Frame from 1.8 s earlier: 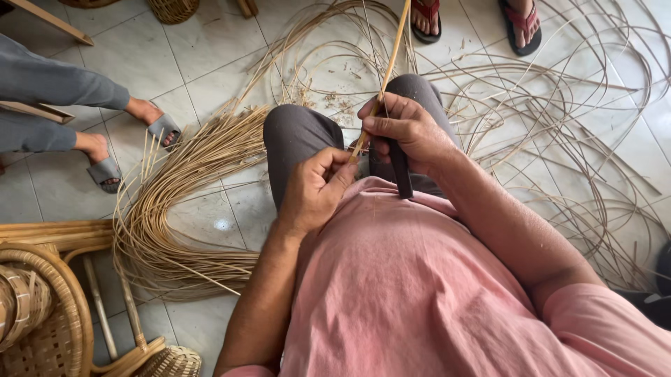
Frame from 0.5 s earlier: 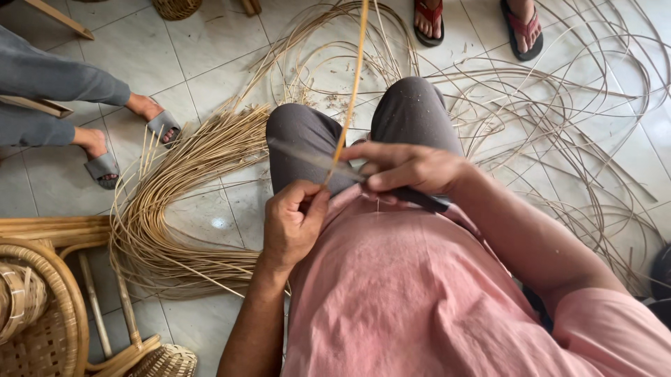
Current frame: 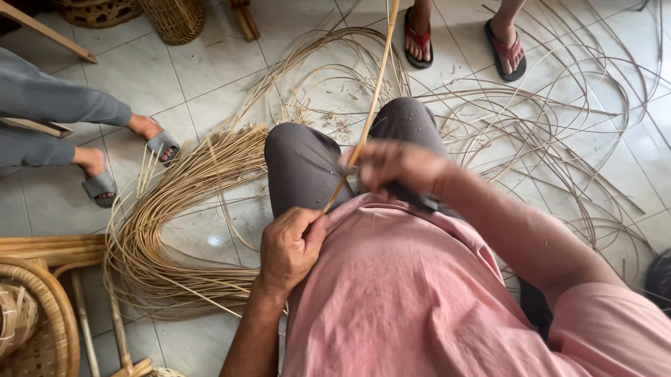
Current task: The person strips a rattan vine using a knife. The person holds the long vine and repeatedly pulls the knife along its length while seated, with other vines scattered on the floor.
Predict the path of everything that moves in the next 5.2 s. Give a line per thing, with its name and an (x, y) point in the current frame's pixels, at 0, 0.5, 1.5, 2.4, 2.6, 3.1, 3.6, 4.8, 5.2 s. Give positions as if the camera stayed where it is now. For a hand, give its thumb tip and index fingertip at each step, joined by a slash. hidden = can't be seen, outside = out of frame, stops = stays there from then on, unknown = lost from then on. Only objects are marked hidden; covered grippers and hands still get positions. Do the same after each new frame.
black-handled knife: (362, 176) (408, 118) (355, 185) (370, 153) (358, 166) (357, 171) (347, 171) (343, 174) (346, 177)
long yellow rattan strip: (369, 120) (385, 111) (374, 116) (379, 115) (370, 122) (371, 121) (371, 120) (371, 127) (377, 126)
left hand: (324, 218)/(323, 220) (307, 260)/(305, 267) (338, 201)/(338, 199) (328, 232)/(329, 229) (344, 196)/(350, 187) (354, 177)/(359, 187) (343, 172)/(343, 184) (340, 176)/(338, 185) (343, 181)/(336, 187)
right hand: (365, 182)/(345, 164) (405, 111)/(394, 96) (363, 191)/(344, 173) (372, 156)/(367, 138) (361, 175)/(351, 157) (361, 179)/(344, 151) (349, 181)/(345, 170) (341, 186)/(341, 170) (344, 188)/(346, 162)

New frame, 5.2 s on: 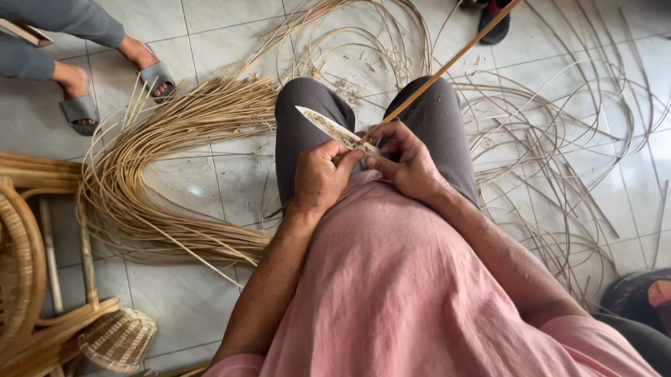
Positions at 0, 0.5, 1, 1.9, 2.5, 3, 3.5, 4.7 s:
black-handled knife: (367, 149) (370, 152) (404, 127) (395, 103) (376, 136) (352, 156) (362, 134) (357, 146)
long yellow rattan strip: (411, 99) (431, 96) (348, 73) (399, 74) (403, 69) (399, 64) (403, 70) (383, 94)
left hand: (362, 152)/(352, 158) (365, 150)/(355, 160) (320, 152)/(329, 160) (356, 136)/(351, 145) (362, 143)/(361, 148) (344, 151)/(329, 172) (352, 150)/(351, 157) (352, 147)/(345, 159)
right hand: (362, 160)/(370, 132) (381, 163)/(371, 142) (403, 129)/(394, 106) (390, 124)/(392, 88) (382, 147)/(374, 122) (356, 169)/(347, 136) (361, 149)/(357, 124) (361, 160)/(365, 130)

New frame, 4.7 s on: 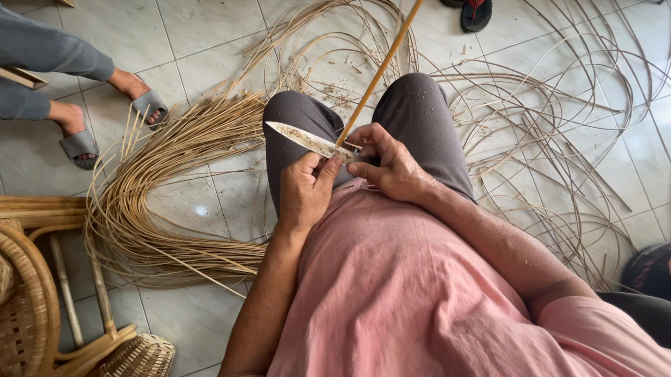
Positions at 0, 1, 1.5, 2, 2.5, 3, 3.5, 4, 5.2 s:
black-handled knife: (344, 156) (362, 157) (376, 136) (435, 97) (418, 154) (414, 147) (436, 125) (485, 57) (421, 89)
long yellow rattan strip: (363, 103) (347, 94) (385, 85) (415, 71) (452, 84) (426, 79) (424, 87) (442, 80) (412, 86)
left hand: (339, 158)/(333, 171) (325, 157)/(331, 152) (337, 163)/(339, 161) (341, 167)/(342, 162) (373, 161)/(377, 160) (349, 182)/(351, 186) (354, 178)/(358, 183) (344, 193)/(344, 198) (361, 170)/(368, 172)
right hand: (350, 169)/(350, 140) (365, 165)/(348, 129) (375, 140)/(363, 126) (429, 83)/(422, 52) (413, 148)/(403, 125) (410, 134)/(399, 113) (429, 111)/(419, 87) (486, 64)/(466, 36) (426, 99)/(413, 78)

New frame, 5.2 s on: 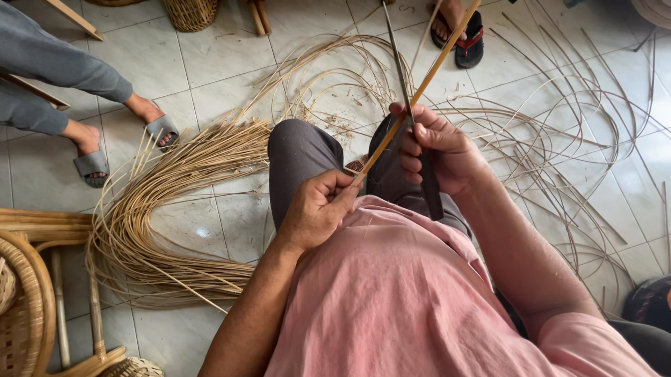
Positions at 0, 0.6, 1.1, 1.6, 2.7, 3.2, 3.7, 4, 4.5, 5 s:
black-handled knife: (411, 120) (368, 181) (448, 105) (411, 101) (385, 160) (421, 116) (429, 116) (435, 127) (408, 140) (397, 162)
long yellow rattan strip: (403, 117) (402, 115) (418, 107) (412, 97) (339, 101) (407, 142) (435, 109) (440, 116) (409, 116) (417, 117)
left hand: (357, 191)/(363, 193) (353, 187)/(357, 186) (334, 223)/(330, 227) (381, 148)/(382, 163) (46, 14)/(71, 20) (215, 182)/(195, 155) (397, 152)/(411, 152) (385, 167)/(400, 167) (365, 178)/(379, 174) (365, 183)/(374, 190)
right hand: (415, 129)/(404, 110) (375, 186)/(355, 168) (445, 102)/(426, 76) (420, 113)/(404, 97) (390, 172)/(385, 175) (421, 127)/(416, 128) (429, 128)/(420, 123) (437, 139)/(430, 121) (407, 154)/(397, 135) (403, 160)/(392, 160)

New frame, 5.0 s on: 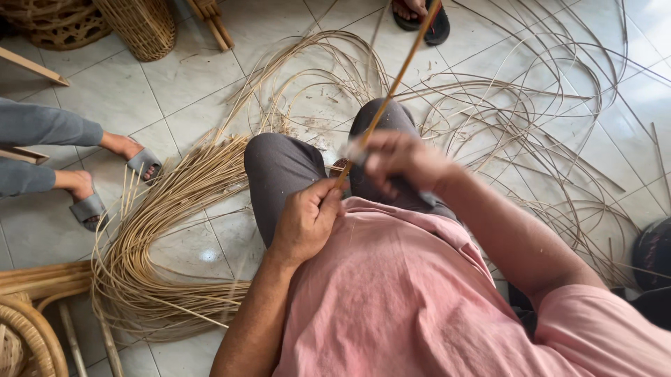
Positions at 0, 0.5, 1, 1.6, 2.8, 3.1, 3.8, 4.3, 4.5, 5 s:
black-handled knife: (369, 159) (373, 126) (349, 151) (340, 159) (341, 157) (364, 124) (386, 150) (388, 144) (352, 169) (391, 108)
long yellow rattan strip: (380, 111) (373, 106) (345, 109) (345, 119) (347, 129) (336, 121) (333, 120) (347, 126) (349, 124) (357, 151)
left hand: (340, 188)/(351, 193) (336, 208)/(346, 203) (338, 159)/(345, 170) (332, 163)/(334, 172) (339, 161)/(335, 179) (325, 164)/(337, 157) (322, 168)/(334, 160) (327, 188)/(338, 180) (325, 191)/(337, 185) (322, 224)/(336, 222)
right hand: (375, 157)/(364, 158) (380, 136)/(373, 117) (360, 165)/(348, 119) (349, 174)/(348, 136) (348, 172)/(340, 123) (366, 145)/(357, 109) (367, 143)/(357, 116) (377, 140)/(360, 123) (356, 183)/(335, 163) (396, 116)/(371, 110)

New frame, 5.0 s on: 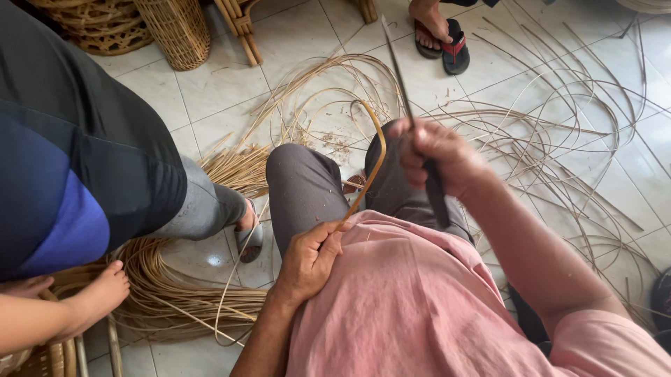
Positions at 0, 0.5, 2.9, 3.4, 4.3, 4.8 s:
black-handled knife: (413, 128) (387, 137) (420, 116) (444, 85) (388, 193) (381, 208)
long yellow rattan strip: (377, 165) (366, 154) (313, 196) (352, 175) (376, 161) (368, 162)
right hand: (417, 135)/(393, 129) (362, 152)/(369, 138) (427, 103)/(412, 105) (441, 65)/(428, 78) (383, 183)/(364, 166) (376, 195)/(358, 175)

